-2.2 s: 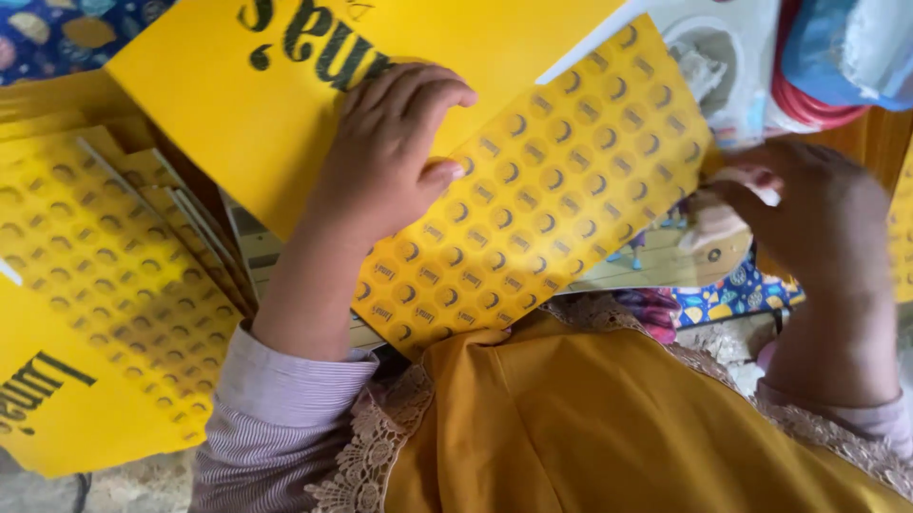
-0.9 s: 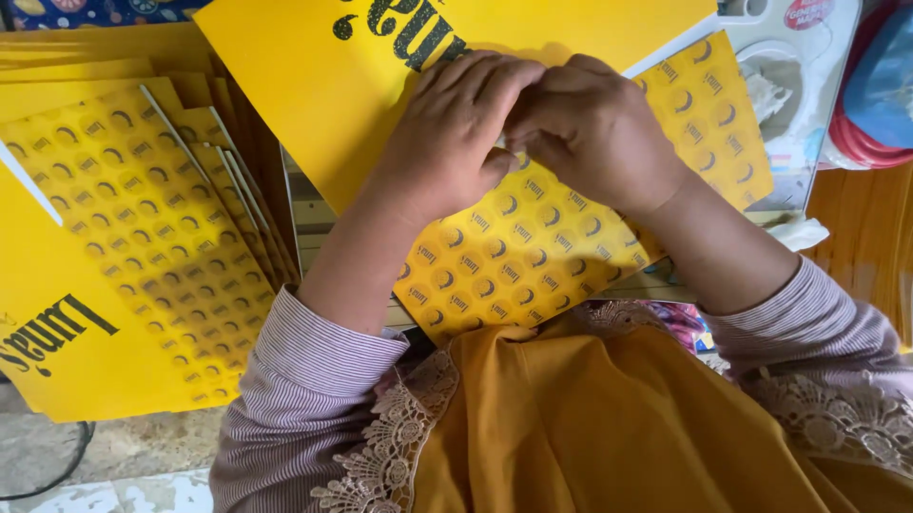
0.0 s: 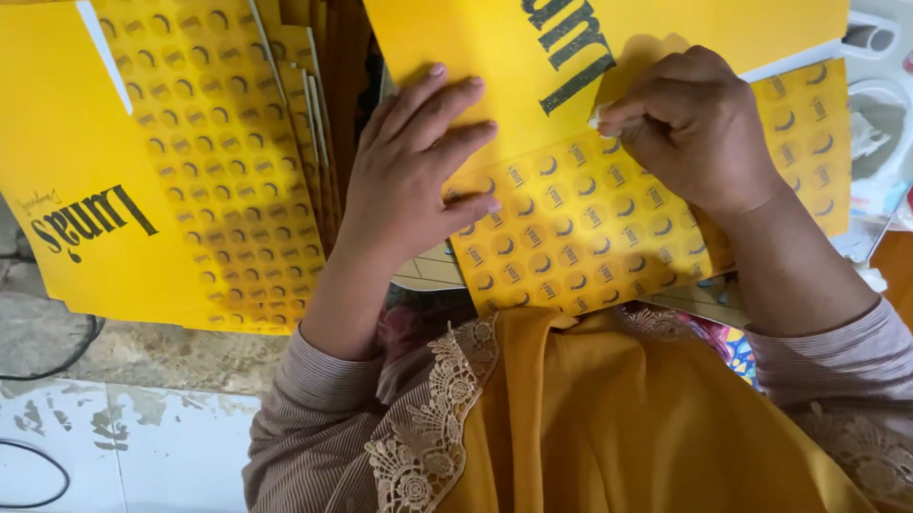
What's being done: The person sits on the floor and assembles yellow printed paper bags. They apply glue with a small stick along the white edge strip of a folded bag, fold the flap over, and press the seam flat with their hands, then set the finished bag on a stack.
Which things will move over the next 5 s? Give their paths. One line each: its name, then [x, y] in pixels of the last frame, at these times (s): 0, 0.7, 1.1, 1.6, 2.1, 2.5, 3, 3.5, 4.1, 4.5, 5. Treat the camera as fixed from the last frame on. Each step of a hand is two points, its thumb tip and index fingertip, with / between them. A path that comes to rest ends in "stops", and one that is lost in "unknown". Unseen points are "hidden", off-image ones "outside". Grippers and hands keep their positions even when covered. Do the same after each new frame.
small white tissue wad: [596, 120] [515, 158] [482, 174] [494, 169] [507, 164] [612, 125] [637, 117] [699, 116] [701, 118] [697, 103] [653, 110]
left hand: [496, 198]/[485, 133] [509, 218]/[467, 99] [484, 228]/[438, 110] [482, 212]/[439, 111] [479, 222]/[430, 108] [478, 220]/[432, 107] [630, 156]/[661, 63] [623, 155]/[646, 63] [630, 148]/[649, 65] [628, 159]/[647, 62] [624, 162]/[641, 70]
right hand: [615, 109]/[603, 121] [520, 146]/[521, 154] [485, 166]/[495, 172] [432, 186]/[426, 203] [509, 170]/[520, 171] [637, 115]/[619, 118] [656, 111]/[644, 120] [720, 110]/[713, 123] [728, 118]/[714, 121] [704, 88]/[709, 95] [649, 99]/[662, 113]

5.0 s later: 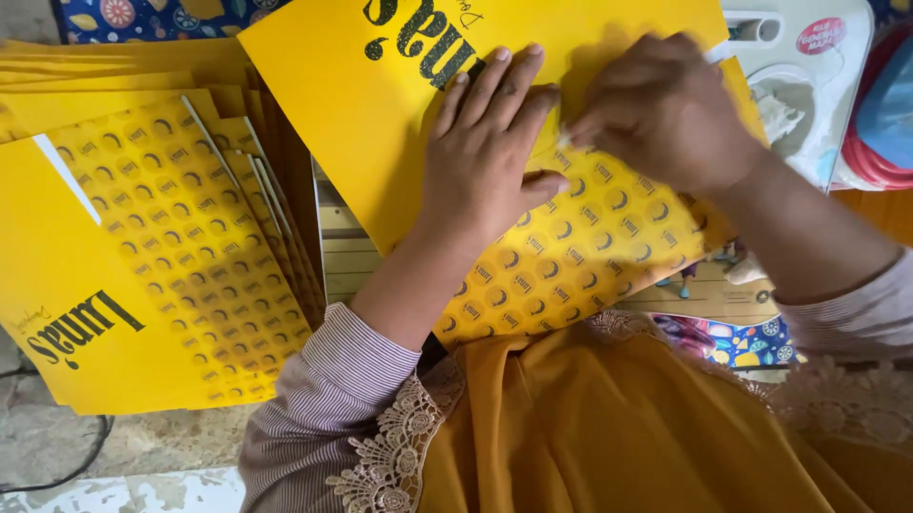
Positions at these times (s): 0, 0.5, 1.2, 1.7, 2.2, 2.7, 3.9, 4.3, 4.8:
yellow Luna's paper bag: [525, 135] [524, 140] [538, 151] [527, 161] [522, 160] [529, 155] [548, 146] [540, 149] [533, 157]
small white tissue wad: [566, 137] [585, 128] [529, 159] [466, 199] [445, 210] [422, 222] [599, 121] [602, 120] [481, 189]
left hand: [558, 185]/[547, 104] [556, 184]/[547, 99] [432, 240]/[393, 182] [436, 250]/[387, 190] [434, 244]/[378, 173] [433, 257]/[388, 196] [431, 254]/[384, 186] stops
right hand: [561, 128]/[575, 139] [577, 125]/[587, 127] [534, 156]/[536, 160] [464, 196]/[470, 204] [379, 252]/[382, 268] [413, 207]/[436, 227] [613, 112]/[610, 121] [621, 109]/[610, 120] [480, 188]/[492, 195]

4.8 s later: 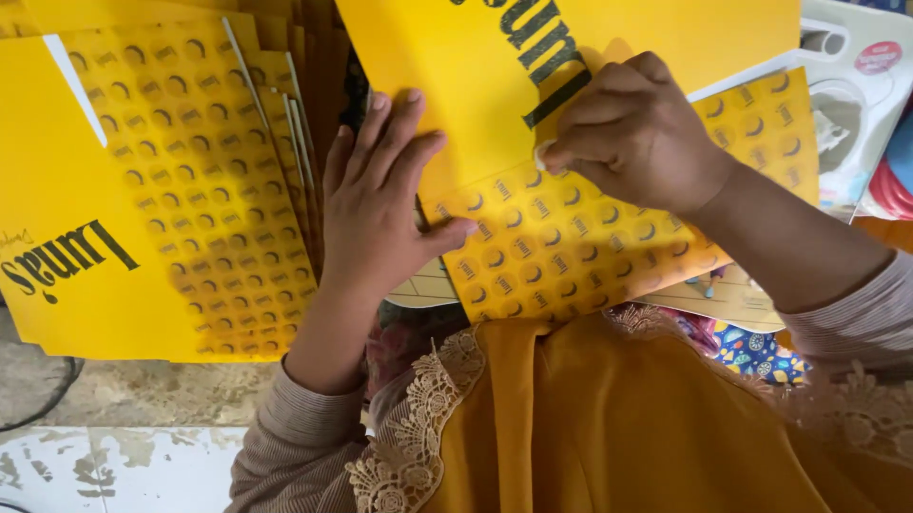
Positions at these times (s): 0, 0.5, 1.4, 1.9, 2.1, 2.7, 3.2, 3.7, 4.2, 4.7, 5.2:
small white tissue wad: [542, 157] [591, 136] [669, 105] [543, 159] [555, 154] [584, 140] [664, 105] [617, 127] [566, 151] [593, 154] [625, 131]
left hand: [482, 216]/[438, 140] [472, 212]/[438, 146] [467, 223]/[435, 140] [473, 219]/[433, 142] [481, 225]/[431, 134] [476, 223]/[438, 143] [476, 220]/[436, 141] [480, 223]/[422, 154] [478, 220]/[436, 142] [471, 225]/[438, 145] [464, 230]/[428, 146]
right hand: [541, 155]/[552, 164] [425, 183]/[437, 214] [686, 90]/[680, 106] [554, 138]/[548, 168] [456, 185]/[460, 196] [595, 125]/[587, 144] [669, 89]/[671, 106] [440, 184]/[435, 192] [567, 149]/[571, 158] [595, 159]/[596, 158] [404, 229]/[432, 216]

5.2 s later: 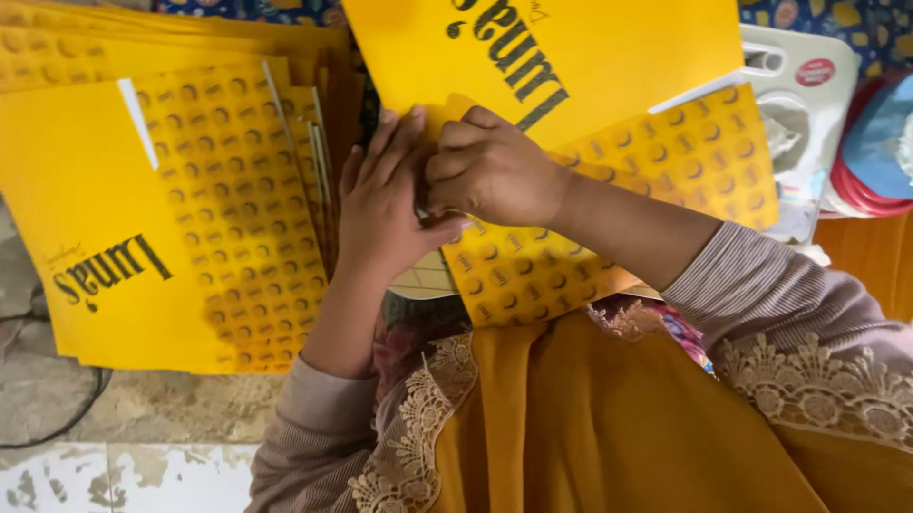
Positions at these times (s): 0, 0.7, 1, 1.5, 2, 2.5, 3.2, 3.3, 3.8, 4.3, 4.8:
yellow Luna's paper bag: [578, 135] [576, 128] [576, 132] [580, 130] [575, 134] [583, 135] [585, 143] [584, 143] [475, 193] [237, 246] [188, 256]
small white tissue wad: [603, 134] [638, 111] [512, 168] [469, 195] [624, 120] [625, 120] [628, 119] [631, 120] [657, 196] [640, 184] [625, 192]
left hand: [466, 226]/[433, 150] [466, 219]/[438, 146] [464, 218]/[437, 148] [465, 221]/[434, 152] [465, 219]/[435, 144] [464, 218]/[433, 150] [462, 213]/[433, 145] [459, 216]/[414, 128] [339, 237]/[332, 215] [221, 323]/[218, 322] [216, 327]/[172, 352]
right hand: [413, 214]/[437, 206] [650, 106]/[644, 109] [514, 169]/[515, 179] [473, 181]/[472, 193] [639, 108]/[634, 122] [431, 205]/[451, 201] [647, 109]/[637, 124] [646, 119]/[639, 115] [666, 197]/[662, 199] [641, 179]/[647, 183] [634, 192]/[631, 194]

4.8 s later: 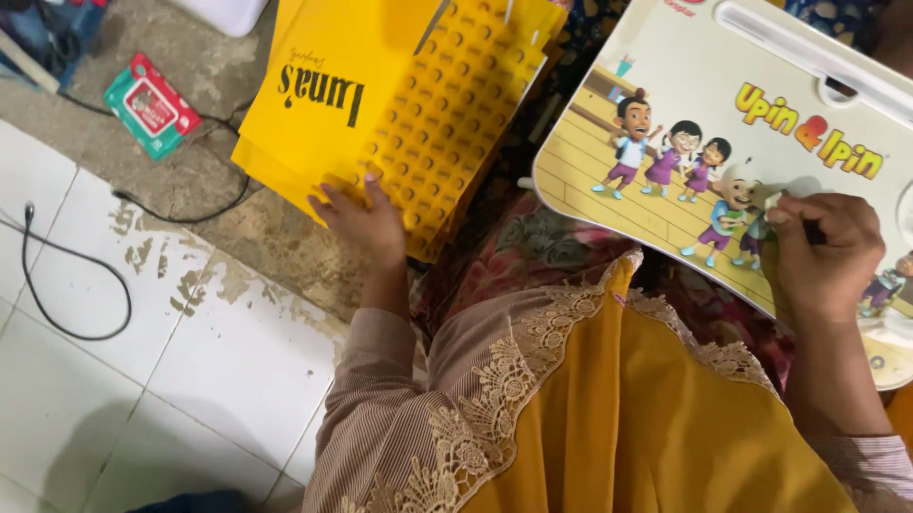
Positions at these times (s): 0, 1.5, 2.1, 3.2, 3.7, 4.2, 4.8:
yellow Luna's paper bag: [399, 97] hidden [357, 100] stops
yellow Luna's paper bag: hidden outside outside [706, 83] [725, 87] [756, 82] [757, 82]
small white tissue wad: [775, 207] [839, 256] stops
left hand: [368, 178]/[321, 185] [838, 222]/[852, 212] outside [567, 71]/[539, 34] [586, 49]/[556, 28] [633, 2]/outside outside
right hand: [784, 207]/[782, 206] outside outside [722, 221]/[701, 206] [727, 234]/[714, 211] [734, 229]/[722, 206] [738, 230]/[727, 201]

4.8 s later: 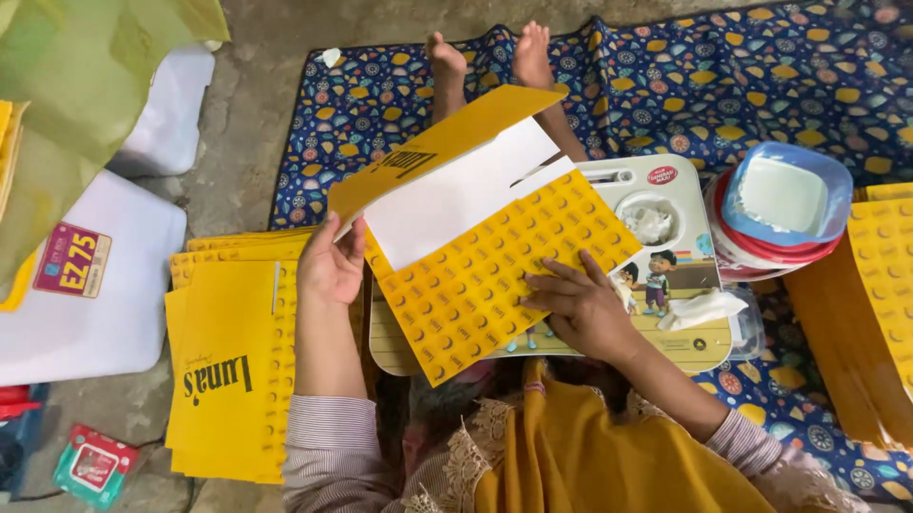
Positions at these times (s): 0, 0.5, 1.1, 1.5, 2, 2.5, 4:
left hand: [333, 212]/[337, 219] [366, 227]/[363, 229] [389, 246]/[380, 245] [397, 265]/[387, 268] [383, 258]/[373, 261] [381, 261]/[368, 252] [400, 284]/[389, 257]
right hand: [551, 314]/[525, 303] [530, 323]/[523, 303] [534, 323]/[528, 306] [530, 304]/[533, 291] [528, 290]/[535, 275] [537, 306]/[534, 288] [729, 300]/[726, 297]

